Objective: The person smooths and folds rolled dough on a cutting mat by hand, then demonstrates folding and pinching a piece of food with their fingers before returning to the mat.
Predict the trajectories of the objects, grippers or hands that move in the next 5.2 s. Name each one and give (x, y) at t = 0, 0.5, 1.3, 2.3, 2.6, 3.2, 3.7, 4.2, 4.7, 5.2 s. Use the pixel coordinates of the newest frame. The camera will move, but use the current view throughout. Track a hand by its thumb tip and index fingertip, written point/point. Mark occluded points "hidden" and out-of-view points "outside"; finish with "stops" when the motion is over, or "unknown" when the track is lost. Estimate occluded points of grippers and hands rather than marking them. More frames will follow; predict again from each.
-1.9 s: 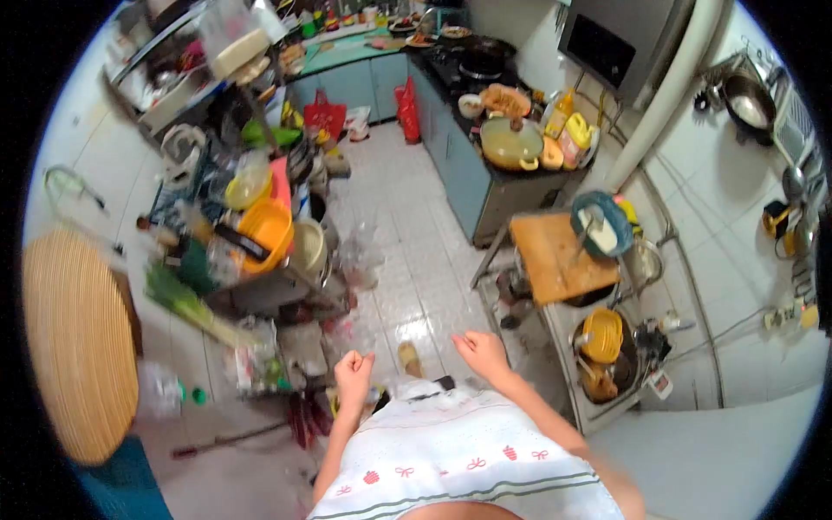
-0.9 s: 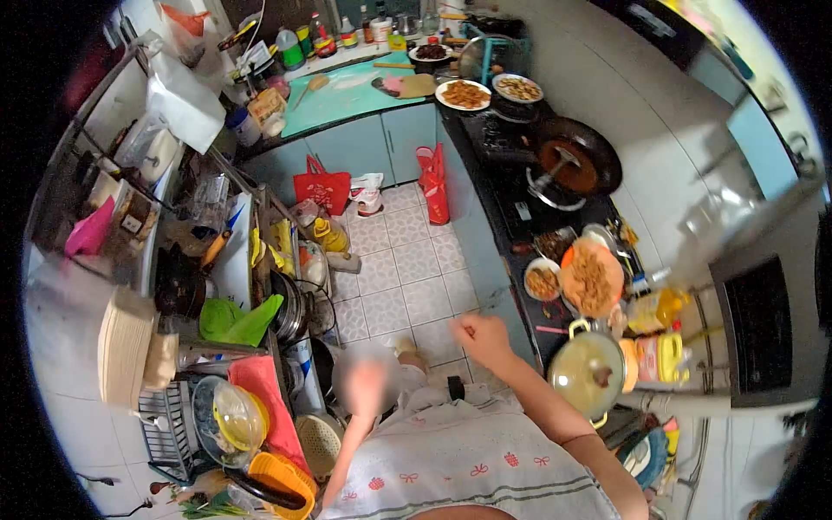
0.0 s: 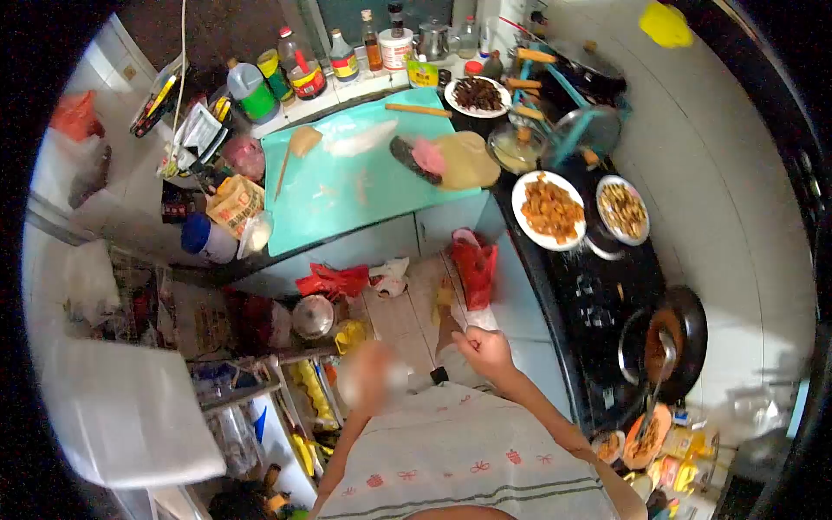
left hand: (388, 355)/(380, 340) (349, 214)/(337, 225) (312, 178)/(296, 185) (305, 169)/(291, 177) stops
right hand: (455, 335)/(474, 349) (399, 166)/(411, 173) (367, 176)/(379, 181) (368, 162)/(379, 166) stops

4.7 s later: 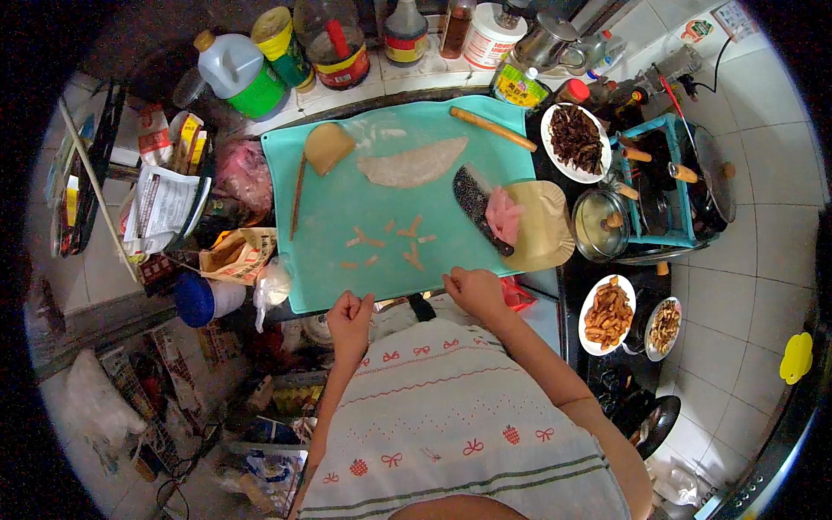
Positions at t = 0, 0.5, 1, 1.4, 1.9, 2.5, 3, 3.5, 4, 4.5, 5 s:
left hand: (370, 296)/(354, 316) (369, 294)/(352, 314) (370, 292)/(351, 310) (359, 202)/(353, 198) (366, 164)/(365, 157) (347, 176)/(342, 166) (354, 175)/(344, 167) (346, 173)/(342, 174) (346, 169)/(338, 170) (347, 169)/(335, 171) (338, 175)/(332, 177)
right hand: (446, 280)/(457, 282) (446, 277)/(457, 280) (446, 276)/(456, 277) (460, 280)/(471, 284) (495, 289)/(501, 294) (485, 272)/(495, 276) (484, 275)/(495, 280) (484, 278)/(495, 284) (488, 278)/(500, 285) (489, 280)/(491, 278) (487, 278)/(499, 286)

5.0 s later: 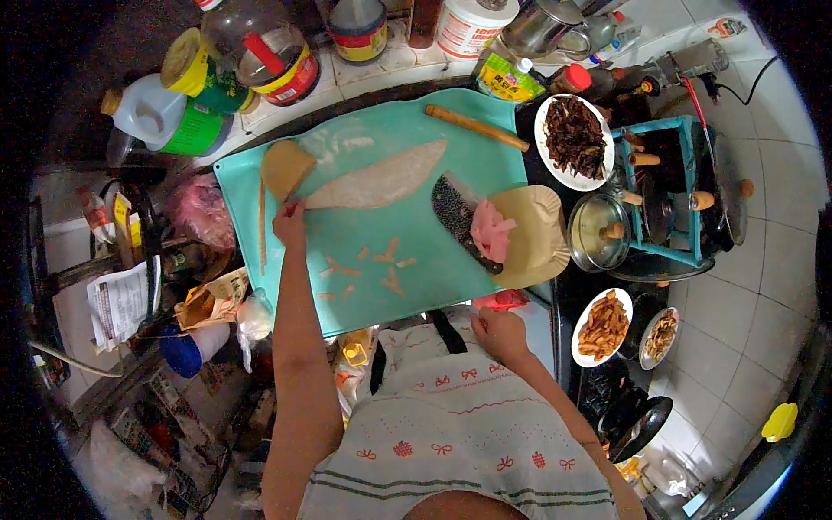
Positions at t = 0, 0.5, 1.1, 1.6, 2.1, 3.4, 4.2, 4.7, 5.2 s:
left hand: (302, 201)/(296, 202) (302, 202)/(295, 201) (306, 201)/(296, 201) (309, 205)/(301, 204) (308, 204)/(300, 204) (300, 213)/(299, 213) (334, 210)/(338, 197) (333, 207)/(339, 196) (330, 217)/(336, 204)
right hand: (473, 319)/(486, 325) (469, 317)/(480, 318) (445, 145)/(451, 140) (440, 145)/(451, 145) (442, 147)/(465, 144) (454, 143)/(465, 136) (395, 195)/(389, 180) (372, 203)/(358, 187) (368, 208)/(355, 190)

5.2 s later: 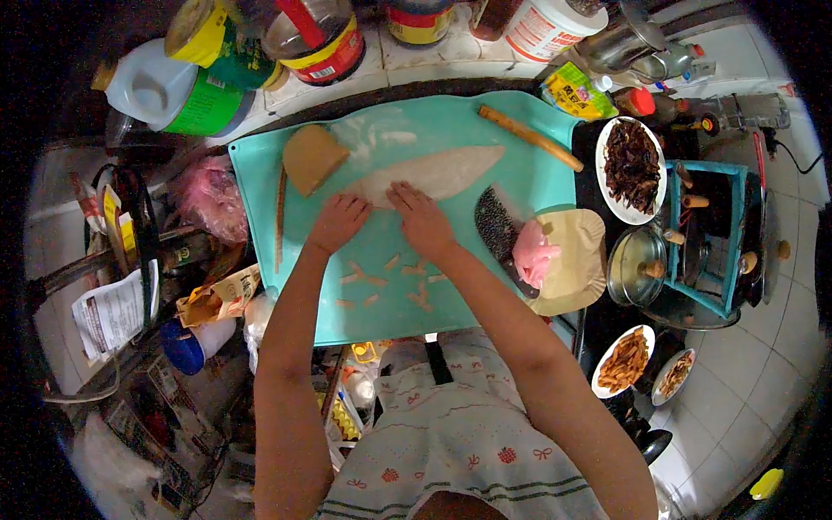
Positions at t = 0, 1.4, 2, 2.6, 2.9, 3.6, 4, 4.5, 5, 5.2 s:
left hand: (359, 218)/(367, 204) (310, 276)/(305, 276) (255, 437)/(340, 419) (309, 391)/(282, 377) (287, 466)/(338, 405) (270, 507)/outside (248, 507)/outside (247, 512)/outside outside outside
right hand: (406, 215)/(392, 192) (490, 278)/(496, 273) (530, 420)/(442, 414) (517, 347)/(530, 322) (506, 440)/(457, 378) (539, 473)/outside (487, 415)/(499, 359) (581, 505)/outside outside outside

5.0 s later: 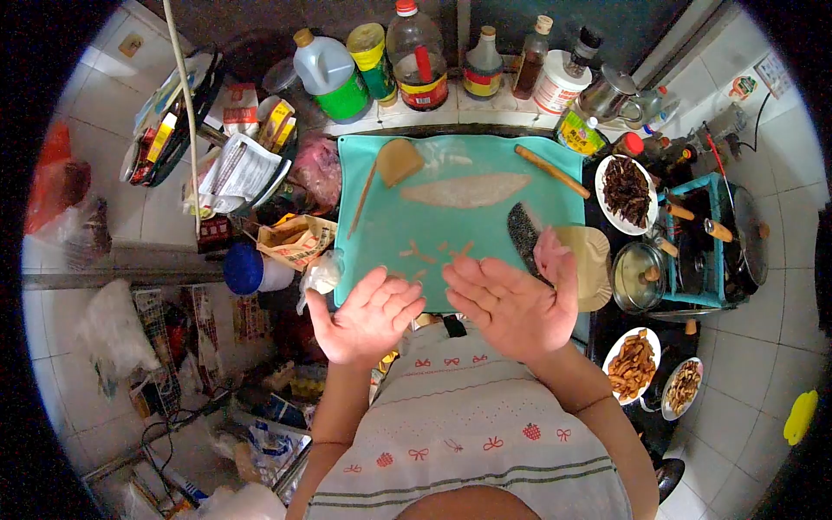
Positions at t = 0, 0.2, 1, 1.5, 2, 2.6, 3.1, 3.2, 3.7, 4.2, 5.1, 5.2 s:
left hand: (302, 292)/(378, 265) (388, 323)/(390, 291) (392, 337)/(386, 325) (390, 326)/(385, 315) (393, 320)/(385, 311) (384, 313)/(377, 302) (351, 296)/(356, 295) (333, 297)/(332, 298) (303, 304)/(303, 294) (293, 313)/(338, 291) (369, 307)/(364, 293) (367, 307)/(365, 292)
right hand: (576, 252)/(479, 261) (527, 358)/(444, 286) (428, 349)/(388, 319) (429, 340)/(390, 309) (423, 350)/(394, 305) (412, 357)/(385, 299) (399, 340)/(383, 297) (402, 324)/(389, 300) (404, 275)/(354, 293) (466, 248)/(386, 275) (453, 256)/(373, 297) (455, 259)/(373, 301)

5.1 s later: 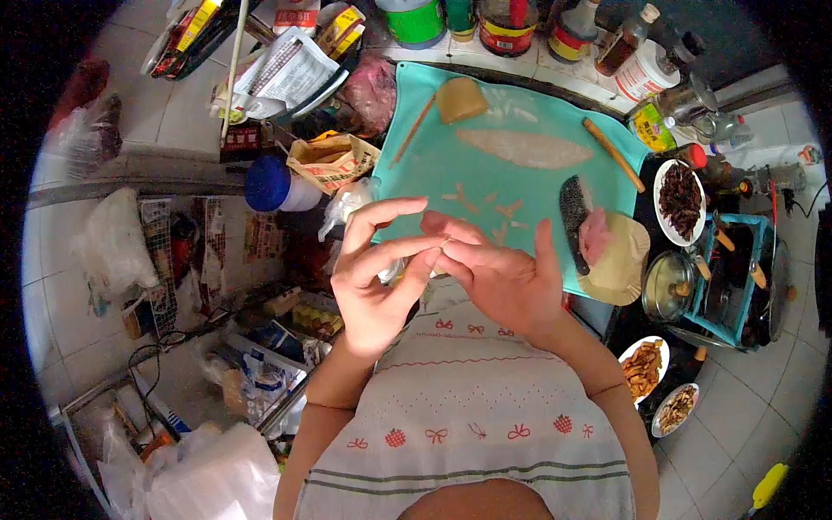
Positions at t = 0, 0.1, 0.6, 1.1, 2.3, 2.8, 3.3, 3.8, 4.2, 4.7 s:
left hand: (436, 255)/(438, 237) (433, 255)/(439, 236) (425, 248)/(428, 233) (357, 232)/(371, 230) (436, 262)/(433, 260) (386, 216)/(379, 209) (338, 225)/(330, 222) (361, 224)/(365, 218) (481, 268)/(480, 222) (482, 290)/(496, 259)
right hand: (547, 219)/(450, 245) (549, 222)/(450, 250) (509, 283)/(427, 253) (546, 221)/(447, 234) (572, 220)/(478, 230) (475, 270)/(472, 231) (499, 223)/(508, 222) (528, 237)/(531, 220) (470, 237)/(466, 213) (474, 236)/(457, 226)

